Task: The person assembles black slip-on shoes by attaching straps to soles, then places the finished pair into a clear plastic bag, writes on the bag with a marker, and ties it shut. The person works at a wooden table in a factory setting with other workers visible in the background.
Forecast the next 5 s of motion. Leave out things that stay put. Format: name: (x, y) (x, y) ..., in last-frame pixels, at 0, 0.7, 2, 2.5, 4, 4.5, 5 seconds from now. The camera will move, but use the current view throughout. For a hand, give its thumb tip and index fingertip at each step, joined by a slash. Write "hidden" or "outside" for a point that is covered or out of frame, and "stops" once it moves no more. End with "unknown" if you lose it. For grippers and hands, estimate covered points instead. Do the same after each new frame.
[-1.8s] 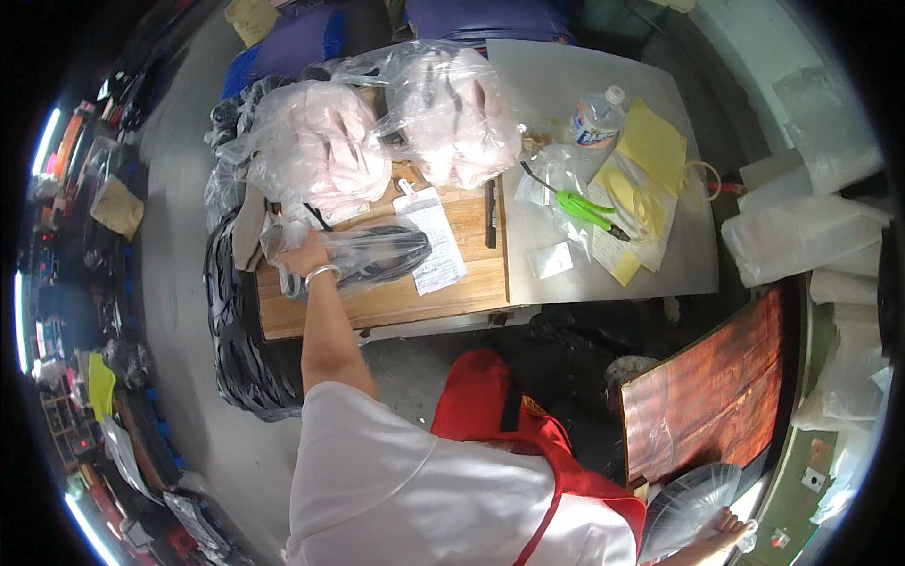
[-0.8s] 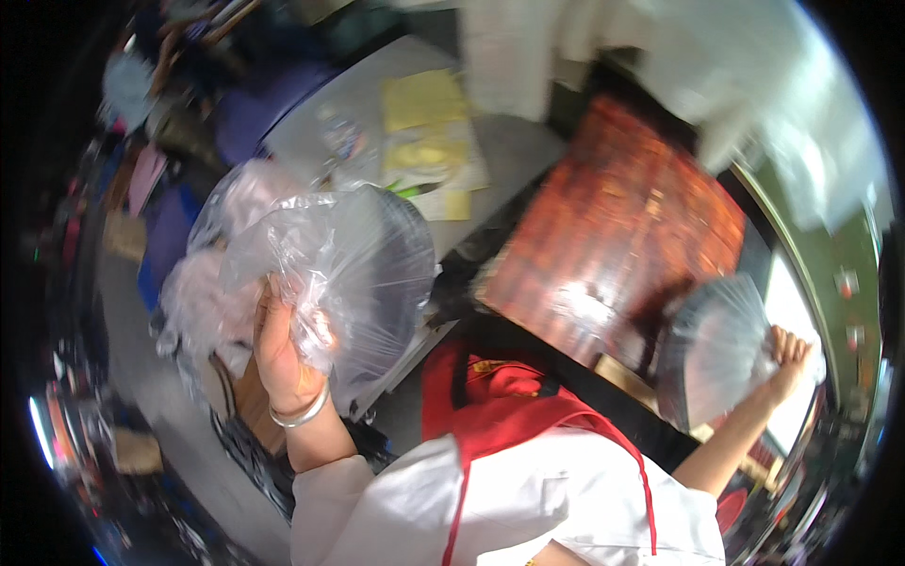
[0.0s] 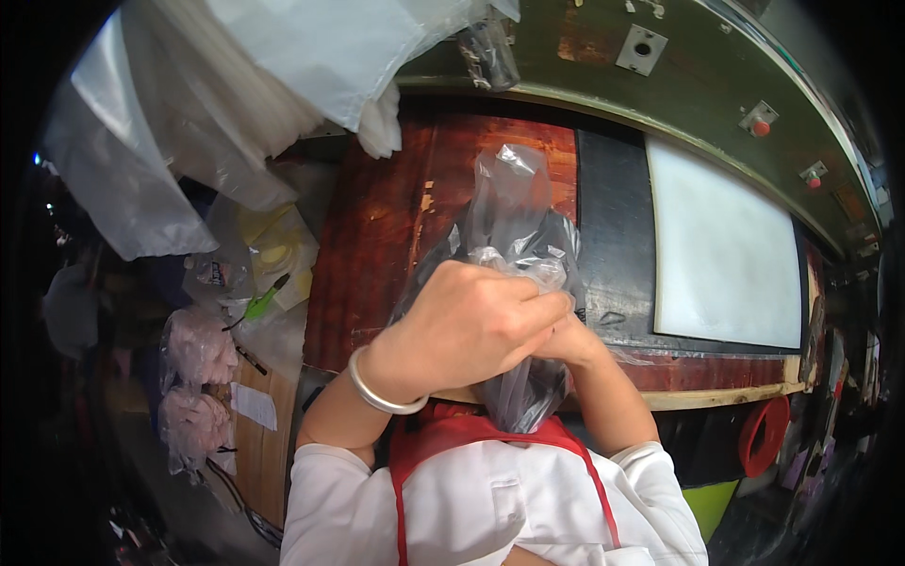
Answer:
clear plastic bag of black shoe parts: (450, 269) (436, 284) (384, 308) (326, 342) (368, 350) (389, 320) (398, 327)
clear plastic bag of black shoe parts: (534, 333) (518, 334) (482, 318) (526, 311) (480, 301) stops
left hand: (536, 325)/(549, 304) (505, 305)/(513, 243) (335, 240)/(345, 225) (271, 223)/(277, 244) (403, 325)/(401, 308) (431, 339)/(430, 297) (401, 313)/(406, 285)
right hand: (480, 327)/(483, 249) (488, 285)/(494, 266) (540, 247)/(513, 247) (642, 207)/(607, 240) (397, 356)/(394, 318) (406, 318)/(401, 304) (349, 344)/(356, 319)

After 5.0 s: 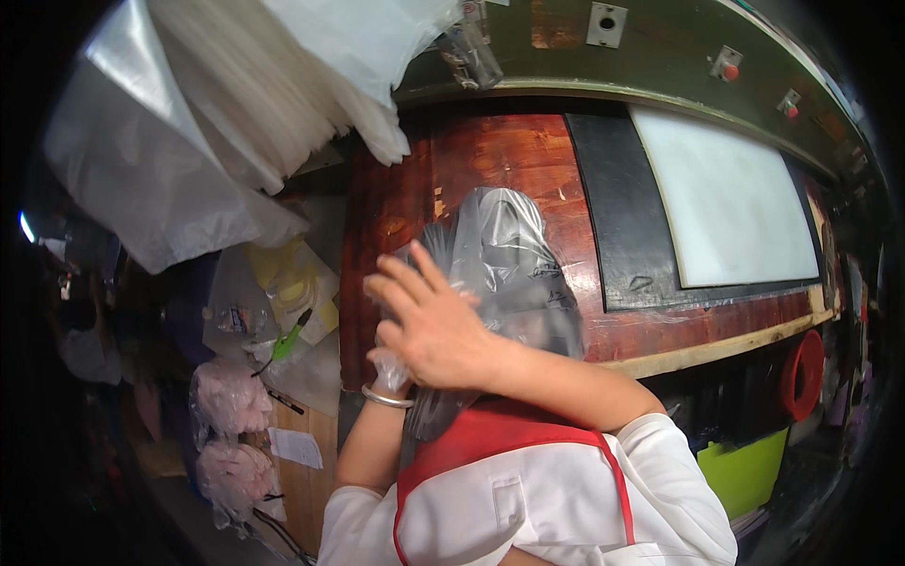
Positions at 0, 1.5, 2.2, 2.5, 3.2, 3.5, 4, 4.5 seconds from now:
clear plastic bag of black shoe parts: (436, 333) (424, 338) (417, 340) (416, 339) (419, 354) (403, 351) (413, 329) (421, 319)
clear plastic bag of black shoe parts: (516, 283) (499, 299) (499, 302) (500, 296) (503, 308) (507, 290) hidden hidden
left hand: (436, 317)/(436, 290) (437, 308)/(448, 294) (456, 309)/(450, 269) (467, 309)/(441, 259) (432, 297)/(423, 295) (460, 321)/(442, 305) (522, 322)/(508, 290) (500, 299)/(480, 265)
right hand: (391, 355)/(394, 327) (464, 269)/(451, 277) (456, 342)/(443, 311) (460, 269)/(461, 290) (453, 282)/(468, 291) (475, 278)/(478, 283) (385, 314)/(386, 312) (404, 308)/(399, 306)

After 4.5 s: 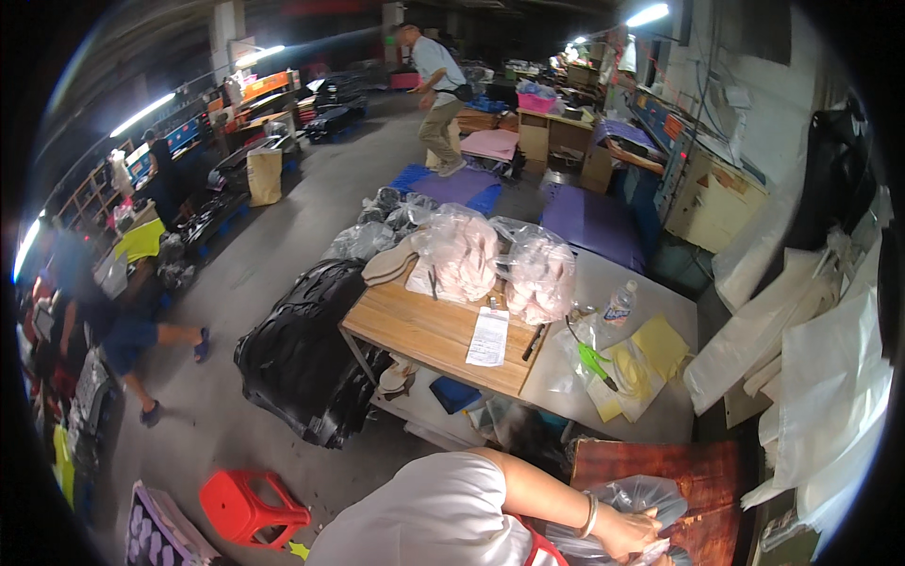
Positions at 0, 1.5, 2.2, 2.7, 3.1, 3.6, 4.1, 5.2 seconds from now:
clear plastic bag of black shoe parts: (622, 509) (626, 515) (614, 520) (628, 523) (624, 519) (620, 522) (601, 523) (638, 521)
left hand: outside/(655, 555) (639, 548)/(654, 539) (645, 546)/(648, 543) (641, 549)/(676, 541) (638, 540)/(627, 529) (656, 534)/(659, 530) (645, 527)/(643, 519) (611, 555)/(617, 551)
right hand: (644, 504)/(642, 497) (636, 520)/(642, 514) (623, 556)/(634, 558) (631, 555)/(632, 562) (628, 553)/(636, 555) (622, 558)/(632, 561) outside (624, 556)/(633, 560)

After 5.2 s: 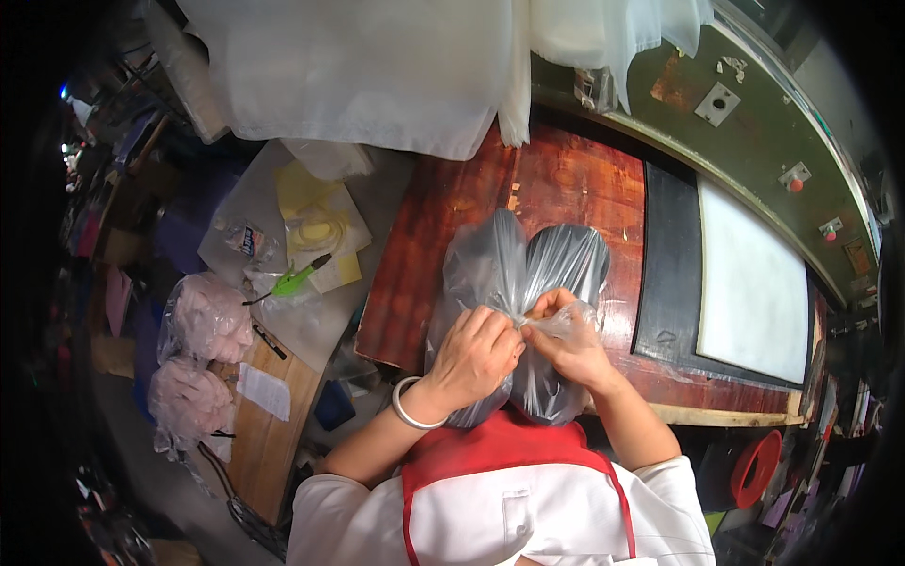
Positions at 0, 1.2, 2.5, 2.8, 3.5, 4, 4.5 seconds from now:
clear plastic bag of black shoe parts: (478, 304) (476, 322) (477, 320) (467, 312) (350, 442) (266, 499) (257, 561)
clear plastic bag of black shoe parts: (560, 314) (557, 316) (558, 330) (546, 319) (330, 357) (305, 484) (282, 553)
left hand: (516, 347)/(512, 340) (498, 306)/(510, 287) (395, 326)/(396, 306) (374, 353)/(375, 337) (369, 473)/(364, 462) outside outside
right hand: (525, 327)/(537, 314) (525, 335)/(530, 330) (524, 345)/(532, 312) (533, 338)/(539, 311) (344, 318)/(340, 350) (208, 466)/(230, 472) (242, 553)/(249, 551)

